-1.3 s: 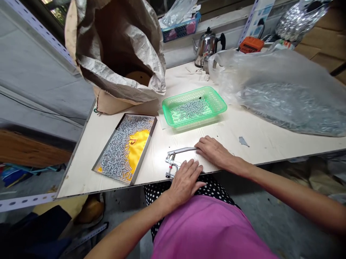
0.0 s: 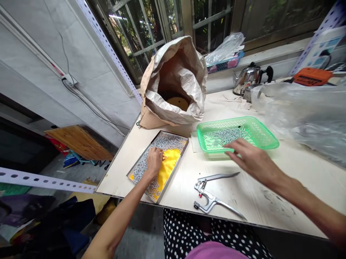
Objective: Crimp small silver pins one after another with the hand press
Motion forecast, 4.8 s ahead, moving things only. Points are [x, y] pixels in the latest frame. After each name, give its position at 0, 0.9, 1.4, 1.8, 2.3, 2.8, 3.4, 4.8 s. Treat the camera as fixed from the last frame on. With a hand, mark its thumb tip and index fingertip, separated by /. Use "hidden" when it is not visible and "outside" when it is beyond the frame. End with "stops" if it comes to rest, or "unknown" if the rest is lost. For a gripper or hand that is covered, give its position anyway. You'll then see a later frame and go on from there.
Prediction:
silver hand press pliers: [211, 196] [212, 195] [210, 196] [210, 196] [210, 194] [209, 191] [211, 191] [220, 194]
small silver pin: hidden hidden [175, 165] [162, 169] [194, 192] [203, 198] [202, 199] hidden
left hand: [162, 152]/[163, 152] [160, 152]/[161, 154] [178, 167]/[174, 168] [165, 169]/[162, 170] [196, 190]/[191, 187] [207, 198]/[199, 200] [205, 201]/[194, 205] [225, 203]/[228, 183]
right hand: [228, 151]/[224, 148] [230, 206]/[225, 211] [175, 166]/[176, 165] [163, 162]/[163, 168] [207, 181]/[201, 174] [234, 209]/[227, 202] [229, 208]/[227, 184] [232, 207]/[230, 183]

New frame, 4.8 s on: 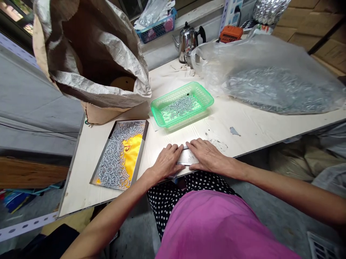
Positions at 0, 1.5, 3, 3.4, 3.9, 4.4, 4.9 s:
silver hand press pliers: [184, 159] [176, 161] stops
small silver pin: hidden hidden [162, 164] [168, 169] stops
left hand: [185, 164]/[184, 148] [207, 191]/[201, 175] [158, 165]/[158, 166] [171, 167]/[165, 176] [173, 171]/[166, 177] stops
right hand: [190, 165]/[185, 147] [164, 171]/[168, 170] [187, 161]/[188, 164] [188, 162]/[188, 163] [188, 161]/[188, 163] [188, 165]/[181, 146] [187, 162]/[176, 145]

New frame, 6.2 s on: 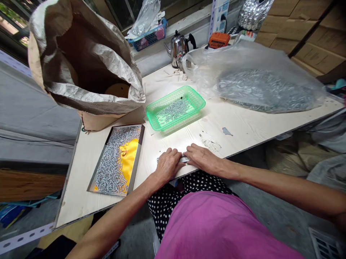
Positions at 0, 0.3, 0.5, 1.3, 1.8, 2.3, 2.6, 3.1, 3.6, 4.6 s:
silver hand press pliers: [183, 159] [171, 160] [170, 161] [166, 167] [166, 166] [170, 164] stops
small silver pin: hidden hidden hidden hidden hidden hidden [152, 166] [163, 173] stops
left hand: [184, 164]/[180, 157] [193, 176]/[189, 160] [202, 186]/[196, 166] [125, 170]/[129, 168] [116, 168]/[121, 171] [123, 161]/[123, 163] [150, 165]/[152, 164] [165, 171]/[163, 175] [167, 172]/[158, 180] [168, 174]/[161, 180]
right hand: [187, 160]/[187, 159] [186, 152]/[185, 149] [181, 144]/[183, 143] [153, 170]/[155, 170] [168, 140]/[166, 140] [182, 167]/[181, 167] stops

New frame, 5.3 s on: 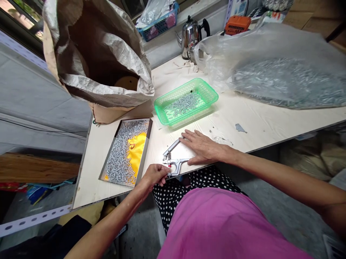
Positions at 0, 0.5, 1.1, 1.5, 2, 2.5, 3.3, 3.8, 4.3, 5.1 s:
silver hand press pliers: [177, 158] [177, 158] [182, 156] [184, 155] [187, 155] [171, 159] [170, 161] [167, 165] [172, 163] [173, 160]
small silver pin: hidden hidden hidden hidden hidden hidden hidden hidden [128, 149] [165, 169]
left hand: [173, 169]/[168, 175] [173, 167]/[167, 175] [186, 160]/[185, 143] [186, 160]/[185, 149] [187, 160]/[185, 154] [201, 182]/[197, 164] [203, 190]/[197, 171] [127, 157]/[128, 159] [126, 153]/[129, 153] [167, 167]/[164, 171]
right hand: [189, 163]/[180, 140] [186, 160]/[181, 144] [186, 162]/[183, 147] [192, 159]/[190, 151] [190, 158]/[190, 154] [188, 140]/[189, 141] [154, 168]/[156, 168] [170, 130]/[170, 129] [183, 165]/[183, 167] [183, 163]/[184, 166]

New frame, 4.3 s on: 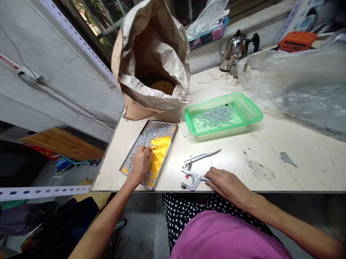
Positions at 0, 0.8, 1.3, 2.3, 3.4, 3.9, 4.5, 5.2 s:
silver hand press pliers: [197, 175] [199, 172] [198, 172] [198, 173] [210, 169] [196, 170] [194, 172] [196, 175]
small silver pin: [152, 147] [187, 180] [188, 182] [187, 182] hidden hidden hidden hidden
left hand: [151, 151]/[152, 152] [190, 177]/[185, 180] [191, 182]/[185, 185] [189, 181]/[186, 184] [212, 176]/[206, 171] [220, 194]/[218, 175] [234, 223]/[228, 205] [161, 160]/[163, 162]
right hand: [208, 181]/[208, 183] [209, 178]/[210, 182] [209, 179]/[208, 181] [212, 182]/[202, 159] [215, 173]/[215, 175] [216, 166]/[213, 158] [185, 179]/[188, 180] [197, 127]/[194, 124]

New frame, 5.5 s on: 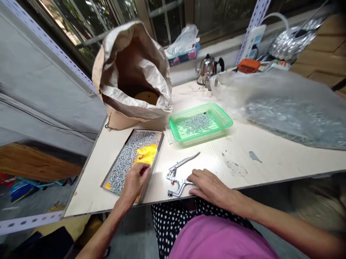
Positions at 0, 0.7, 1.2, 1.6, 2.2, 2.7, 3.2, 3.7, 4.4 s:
silver hand press pliers: [181, 178] [190, 175] [191, 175] [191, 174] [194, 175] [194, 175] [192, 175] [193, 175] [195, 176]
left hand: [150, 169]/[151, 171] [186, 184]/[182, 189] [185, 188]/[181, 193] [188, 187]/[182, 191] [189, 187]/[182, 191] [190, 189]/[182, 193] [190, 188]/[182, 194] [188, 187]/[182, 192] [193, 184]/[192, 172]
right hand: [192, 190]/[190, 186] [204, 176]/[205, 181] [205, 176]/[205, 181] [205, 177]/[205, 181] [209, 181]/[208, 186] [203, 187]/[198, 166] [201, 182]/[192, 159] [201, 182]/[195, 159] [202, 181]/[193, 161]

